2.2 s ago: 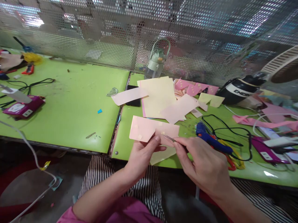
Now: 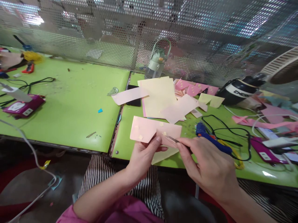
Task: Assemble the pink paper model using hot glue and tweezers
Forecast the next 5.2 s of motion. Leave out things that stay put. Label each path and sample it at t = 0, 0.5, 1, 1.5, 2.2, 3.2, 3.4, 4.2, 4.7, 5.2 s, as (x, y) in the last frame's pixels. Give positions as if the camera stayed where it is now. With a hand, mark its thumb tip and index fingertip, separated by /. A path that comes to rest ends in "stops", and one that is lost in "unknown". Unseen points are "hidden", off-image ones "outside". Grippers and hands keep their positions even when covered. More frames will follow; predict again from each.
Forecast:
pink folded paper model: (156, 131) (155, 131) (156, 133) (156, 132) (156, 133) (150, 128) stops
metal tweezers: (178, 142) (179, 141) (179, 141) (177, 142) (179, 142) (177, 133) (175, 132) (172, 134) (169, 134) (169, 135)
left hand: (163, 135)/(165, 133) (163, 135)/(165, 136) (164, 137)/(166, 135) (163, 136)/(166, 134) (164, 137)/(165, 135) (156, 132)/(156, 129) stops
right hand: (180, 143)/(178, 140) (181, 142)/(179, 140) (178, 143)/(177, 141) (178, 143)/(177, 141) (179, 143)/(177, 140) (171, 134)/(169, 132) (169, 132)/(166, 128) (171, 134)/(168, 134) (169, 134)/(166, 134) (168, 134)/(165, 135)

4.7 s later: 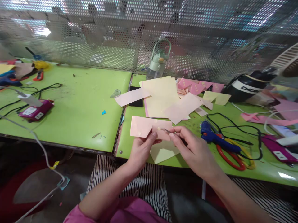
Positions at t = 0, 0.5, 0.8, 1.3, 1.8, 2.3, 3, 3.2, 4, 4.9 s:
right hand: (171, 133)/(169, 133) (170, 134)/(168, 135) (168, 135)/(167, 136) (166, 134)/(165, 136) (169, 134)/(168, 135) (167, 134)/(166, 136) (167, 135)/(165, 136) (168, 135)/(166, 135) (166, 135)/(164, 136) (166, 137)/(158, 131)

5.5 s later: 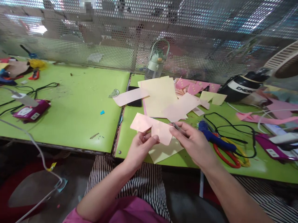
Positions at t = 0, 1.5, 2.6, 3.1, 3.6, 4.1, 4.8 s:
metal tweezers: (179, 129) (172, 118) (176, 147) (180, 163) (173, 151) (173, 148) (170, 150)
left hand: (159, 135)/(160, 130) (150, 119)/(146, 122) (151, 112)/(148, 114) (165, 164)/(165, 167) (163, 164)/(163, 159) (161, 163)/(163, 159) (162, 166)/(162, 159)
right hand: (169, 126)/(168, 126) (164, 118)/(163, 116) (175, 149)/(169, 148) (180, 164)/(173, 164) (172, 152)/(167, 149) (171, 148)/(168, 149) (165, 148)/(165, 151)

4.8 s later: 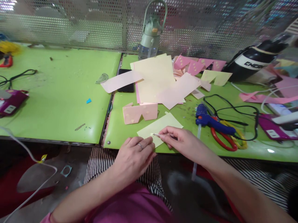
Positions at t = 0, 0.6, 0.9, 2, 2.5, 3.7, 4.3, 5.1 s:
metal tweezers: (164, 136) (166, 143) (176, 130) stops
blue hot glue gun: (210, 120) (210, 120) (210, 120) hidden (183, 124) (176, 125) stops
left hand: (155, 153)/(156, 146) (152, 142)/(153, 144) (150, 134)/(150, 137) (144, 108)/(141, 110) (141, 110)/(141, 111) stops
right hand: (159, 135)/(159, 138) (163, 144)/(159, 146) (172, 132)/(169, 130) unknown

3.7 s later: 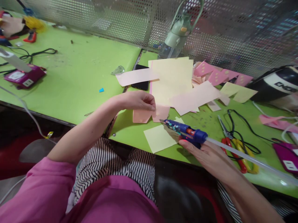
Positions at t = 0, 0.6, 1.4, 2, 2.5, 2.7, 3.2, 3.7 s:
pink folded paper model: (151, 114) (151, 114) (151, 114) (151, 114) (151, 114) (151, 114) (155, 119) (149, 115)
blue hot glue gun: (187, 133) (187, 132) (187, 132) (188, 132) (213, 133) (214, 131) (221, 143) (276, 170)
left hand: (153, 110)/(151, 110) (153, 110)/(151, 111) (153, 110)/(151, 111) (152, 109)/(151, 111) (152, 110)/(151, 111) (152, 108)/(152, 109) (176, 115)/(170, 117) (196, 122)/(187, 123)
right hand: (178, 139)/(172, 133) (179, 139)/(173, 133) (179, 138)/(173, 134) (179, 137)/(174, 134) (199, 136)/(199, 135) (209, 139)/(213, 131) (221, 147)/(223, 138) (193, 128)/(190, 127)

